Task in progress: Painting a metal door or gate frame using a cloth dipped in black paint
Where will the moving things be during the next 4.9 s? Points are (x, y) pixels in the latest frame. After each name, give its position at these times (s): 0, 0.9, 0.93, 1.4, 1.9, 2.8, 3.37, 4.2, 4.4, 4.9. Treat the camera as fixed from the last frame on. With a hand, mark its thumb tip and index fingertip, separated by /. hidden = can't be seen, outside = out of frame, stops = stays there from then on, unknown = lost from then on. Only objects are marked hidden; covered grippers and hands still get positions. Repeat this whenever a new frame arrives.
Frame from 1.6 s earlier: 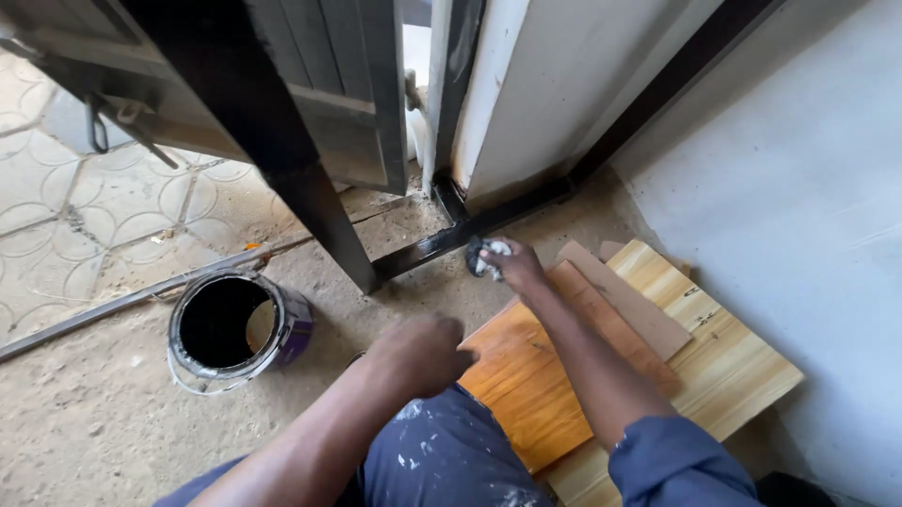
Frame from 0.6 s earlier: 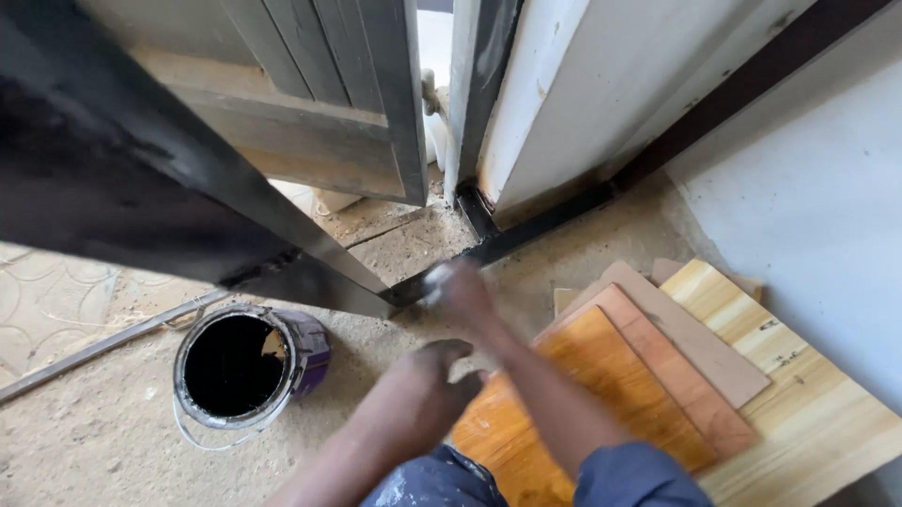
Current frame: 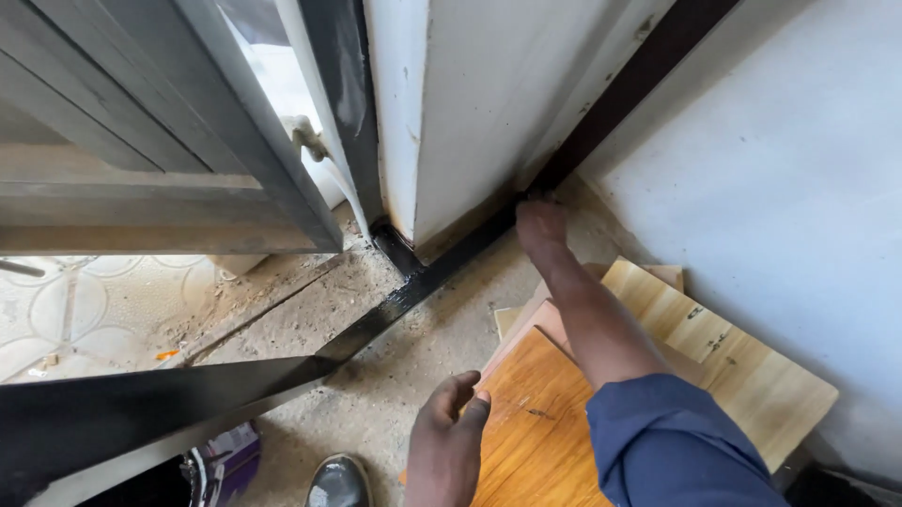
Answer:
paint-soaked black and white cloth: (526, 201) (550, 223) (548, 226) (410, 362) (442, 329) (442, 290) (520, 196) (399, 337) (379, 373) (272, 460)
left hand: (479, 404)/(475, 384) (471, 412)/(476, 399) (470, 412)/(475, 399) (434, 406)/(437, 390) (323, 439)/(323, 426) (401, 384)/(412, 371) (447, 380)/(455, 365) (372, 399)/(378, 384) (271, 460)/(271, 455) outside
right hand: (529, 212)/(531, 207) (561, 220)/(559, 220) (559, 221)/(556, 219) (419, 365)/(413, 361) (455, 333)/(444, 325) (461, 284)/(457, 278) (522, 211)/(522, 205) (408, 331)/(399, 333) (383, 361)/(383, 359) (255, 450)/(274, 447)

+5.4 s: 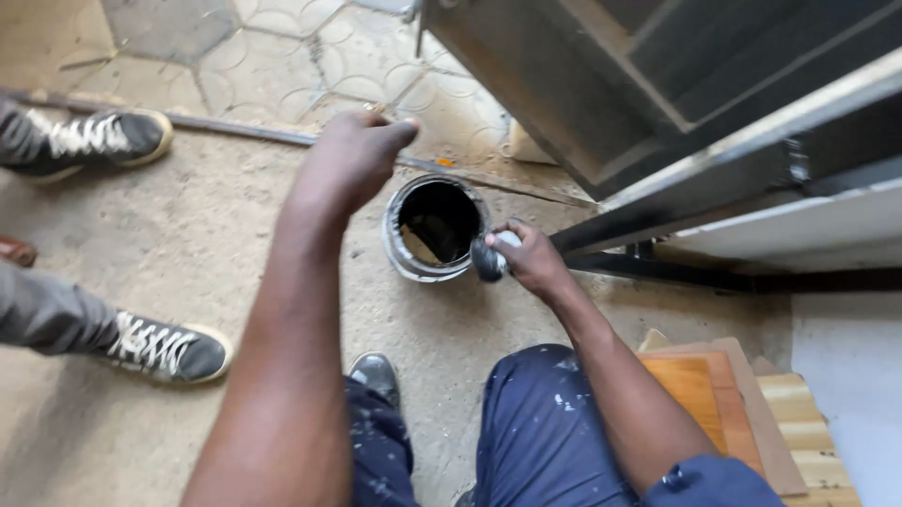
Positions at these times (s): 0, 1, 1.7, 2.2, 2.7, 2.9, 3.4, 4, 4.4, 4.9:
paint-soaked black and white cloth: (492, 255) hidden (448, 240) (449, 244) (451, 247) (458, 243) (465, 258) (462, 258) (460, 258) (455, 262)
left hand: (426, 138)/(411, 153) (410, 134)/(399, 157) (396, 134)/(398, 146) (397, 144)/(405, 153) (401, 137)/(406, 142) (408, 120)/(417, 139) (432, 112)/(439, 126) (440, 107)/(444, 120) (452, 108)/(451, 122) (461, 107)/(459, 121)
right hand: (487, 241)/(491, 235) (430, 225)/(432, 223) (439, 226)/(444, 232) (434, 227)/(440, 235) (441, 242)/(446, 249) (445, 245)/(452, 253) (454, 251)/(462, 259) (456, 249)/(464, 258) (441, 237)/(451, 249) (426, 231)/(440, 256)

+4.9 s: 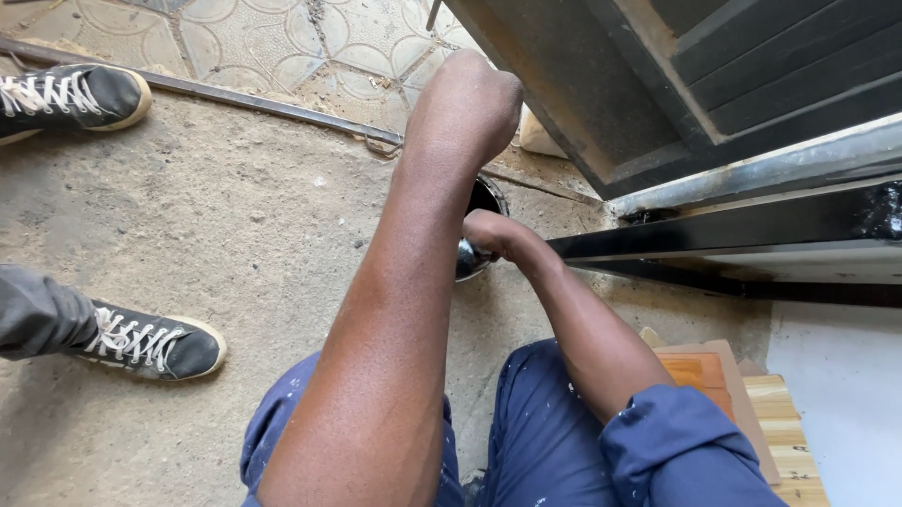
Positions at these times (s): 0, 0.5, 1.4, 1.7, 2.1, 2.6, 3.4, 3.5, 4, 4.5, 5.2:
paint-soaked black and white cloth: (469, 255) (479, 240) hidden hidden (474, 251) (471, 258) (440, 261) (440, 255) (497, 304) (815, 367) (855, 319)
left hand: (504, 92)/(497, 108) (507, 94)/(501, 103) (492, 112)/(489, 129) (495, 108)/(494, 132) (512, 99)/(505, 117) (513, 105)/(509, 124) (518, 104)/(506, 129) (528, 109)/(521, 133) (571, 99)/(562, 117) (686, 162)/(664, 175) (661, 204)/(642, 208)
right hand: (441, 222)/(452, 248) (462, 213)/(463, 225) (425, 239)/(441, 234) (422, 237)/(438, 235) (435, 222)/(450, 227) (436, 219)/(452, 229) (433, 252)/(441, 256) (430, 246)/(435, 248) (501, 304)/(494, 285) (835, 377)/(841, 357) (843, 306)/(850, 329)

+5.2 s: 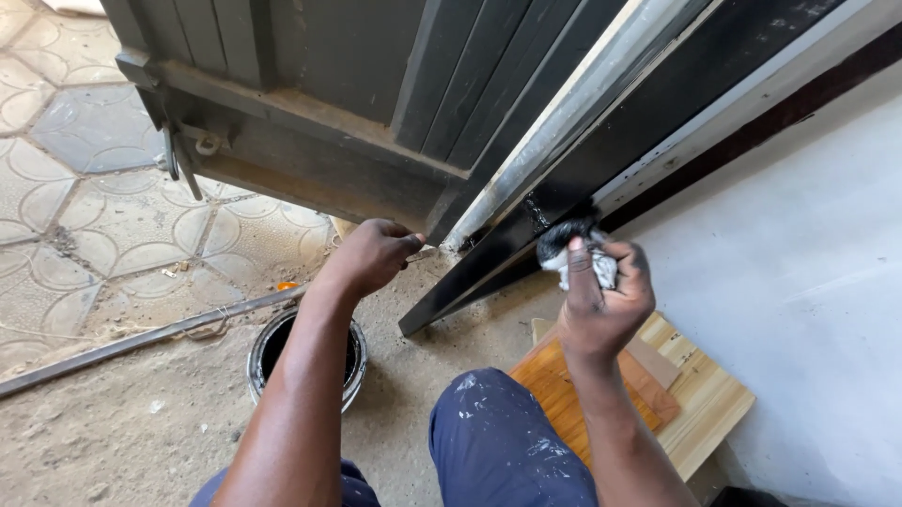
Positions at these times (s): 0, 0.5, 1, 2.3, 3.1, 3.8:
paint-soaked black and white cloth: (575, 253) (694, 176) (614, 226) (567, 253) (712, 132) (561, 169)
right hand: (563, 249)/(578, 262) (682, 175)/(700, 204) (630, 202)/(642, 199) (565, 248)/(587, 247) (679, 145)/(714, 122) (606, 146)/(608, 150)

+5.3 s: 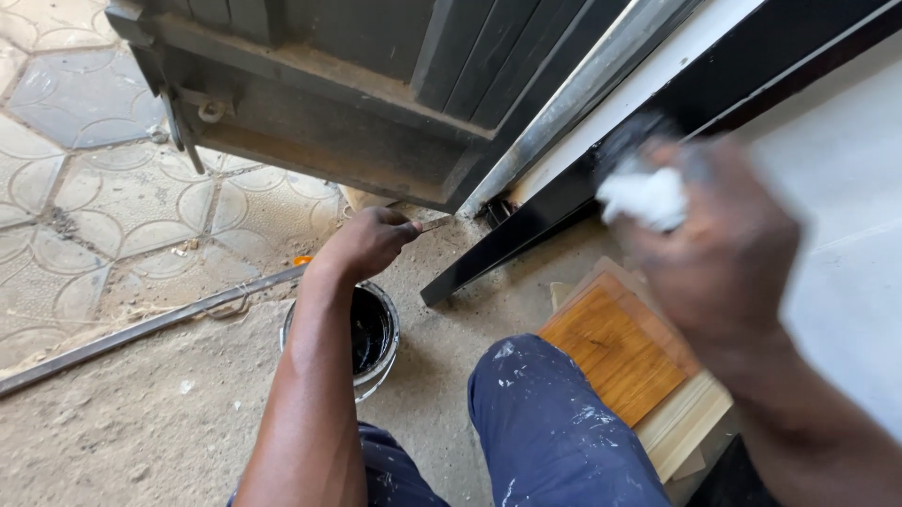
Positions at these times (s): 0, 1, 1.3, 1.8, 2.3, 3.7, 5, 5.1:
paint-soaked black and white cloth: (638, 177) (440, 309) (424, 330) (350, 345) (350, 347) (364, 365) (648, 265) (656, 253)
left hand: (415, 232)/(414, 237) (408, 263)/(393, 286) (346, 243)/(330, 268) (303, 250)/(292, 282) (287, 237)/(281, 282) (319, 237)/(308, 273) (492, 287)/(472, 302) (495, 291)/(475, 301)
right hand: (617, 182)/(656, 149) (419, 293)/(441, 302) (407, 320)/(420, 288) (361, 341)/(352, 333) (362, 340)/(360, 347) (358, 353)/(362, 361) (647, 270)/(659, 244) (644, 253)/(670, 239)

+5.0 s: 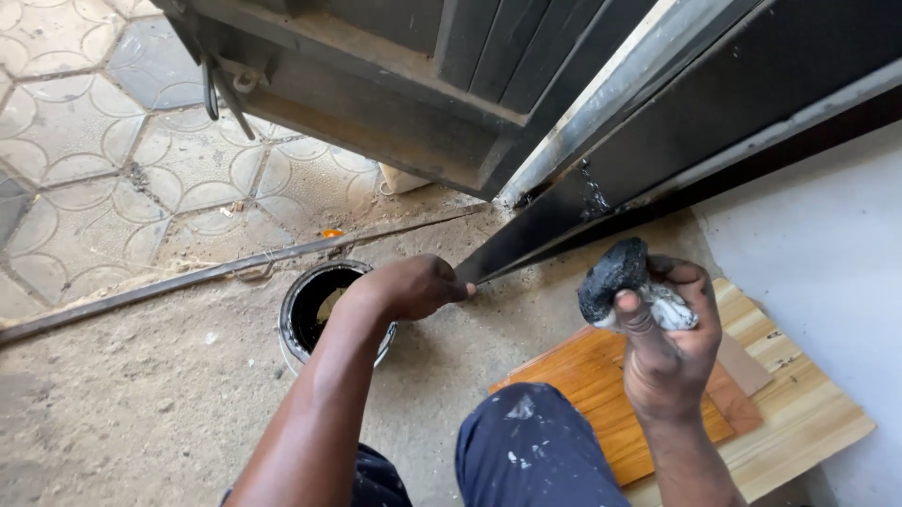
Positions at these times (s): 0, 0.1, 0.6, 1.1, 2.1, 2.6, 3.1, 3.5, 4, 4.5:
paint-soaked black and white cloth: (631, 289) (643, 276) (510, 263) (545, 238) (544, 250) (534, 242) (535, 278) (538, 235) (532, 246) (530, 236)
left hand: (472, 289)/(456, 300) (474, 294)/(458, 300) (490, 334)/(471, 327) (525, 355)/(509, 345) (556, 339)/(557, 330) (581, 327)/(589, 323) (555, 338)/(564, 332) (543, 328)/(552, 320) (490, 325)/(496, 312) (505, 329)/(509, 315)
right hand: (626, 295)/(652, 264) (626, 276)/(663, 261) (503, 261)/(501, 260) (548, 233)/(539, 232) (559, 253)/(547, 243) (539, 239)/(532, 232) (529, 272)/(528, 282) (552, 217)/(534, 208) (531, 234)/(522, 226) (523, 231)/(523, 225)

